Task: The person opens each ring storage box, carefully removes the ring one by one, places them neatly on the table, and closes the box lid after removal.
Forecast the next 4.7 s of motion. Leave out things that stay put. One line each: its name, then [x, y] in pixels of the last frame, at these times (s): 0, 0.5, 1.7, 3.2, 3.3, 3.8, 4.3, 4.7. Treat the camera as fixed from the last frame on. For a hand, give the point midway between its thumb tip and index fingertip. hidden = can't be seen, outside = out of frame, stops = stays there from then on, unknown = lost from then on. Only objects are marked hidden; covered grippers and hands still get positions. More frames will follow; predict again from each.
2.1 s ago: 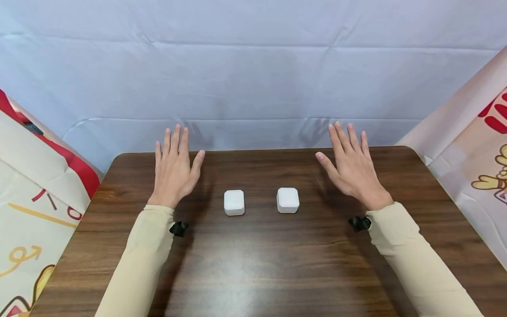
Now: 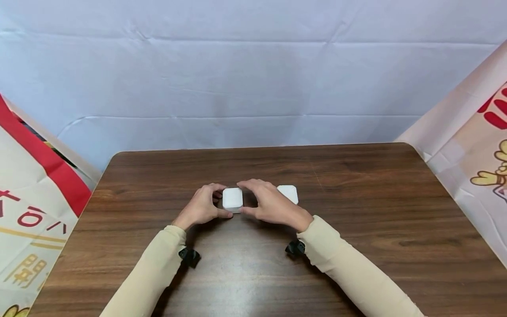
right hand: [245, 197] [242, 200] [242, 198] [243, 185] [243, 185] [249, 189] [248, 200] [245, 203]

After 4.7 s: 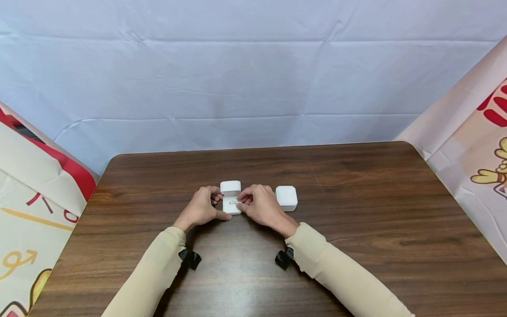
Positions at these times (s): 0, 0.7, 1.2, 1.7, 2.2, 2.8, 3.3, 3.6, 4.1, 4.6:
silver ring: [232, 203] [232, 202] [231, 202] [232, 202] [233, 201] [234, 231] [237, 236] stops
right hand: [243, 203] [241, 203] [241, 202] [240, 203] [241, 201] [242, 231] [244, 235] [244, 235] [246, 220] [247, 191]

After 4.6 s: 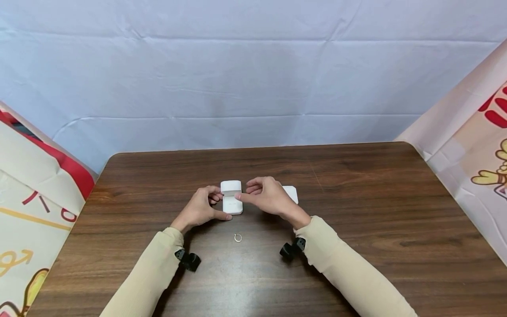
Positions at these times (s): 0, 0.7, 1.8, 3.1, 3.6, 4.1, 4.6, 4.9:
left hand: [233, 206] [233, 206] [234, 206] [233, 199] [262, 190] [285, 194] [289, 198] [289, 197]
right hand: [247, 191] [243, 185] [241, 193] [267, 195] [300, 189] [300, 197] [296, 200] [296, 200]

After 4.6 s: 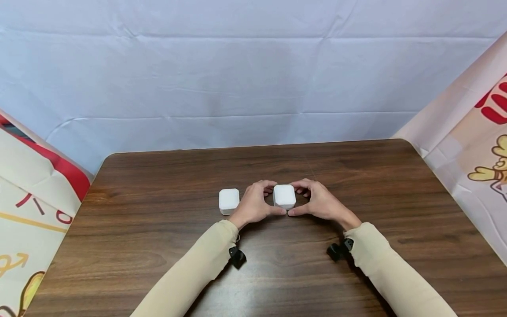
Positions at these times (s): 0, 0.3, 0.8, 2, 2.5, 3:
left hand: [287, 196] [287, 196] [288, 194] [284, 180] [282, 193] [289, 199]

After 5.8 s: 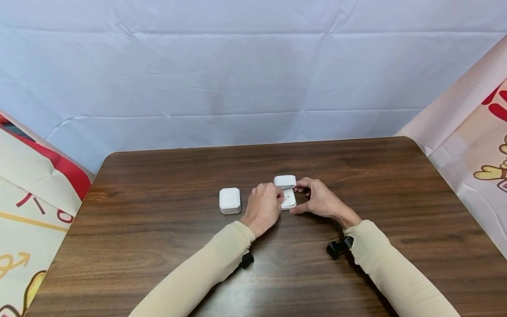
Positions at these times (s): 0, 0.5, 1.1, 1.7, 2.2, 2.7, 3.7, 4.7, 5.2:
silver ring: [287, 196] [287, 197] [285, 196] [285, 196] [285, 195] [285, 198] [293, 249] stops
left hand: [288, 199] [286, 201] [285, 202] [285, 199] [285, 198] [287, 199] [289, 250] [289, 174] [289, 179]

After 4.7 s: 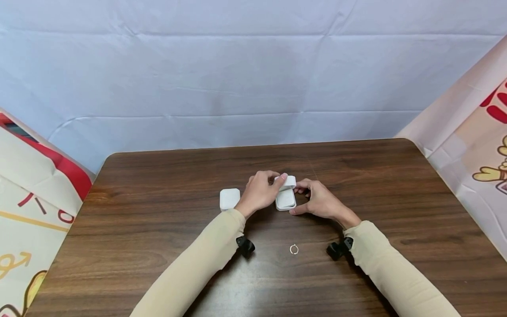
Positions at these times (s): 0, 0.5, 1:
left hand: [289, 175] [289, 180] [290, 187]

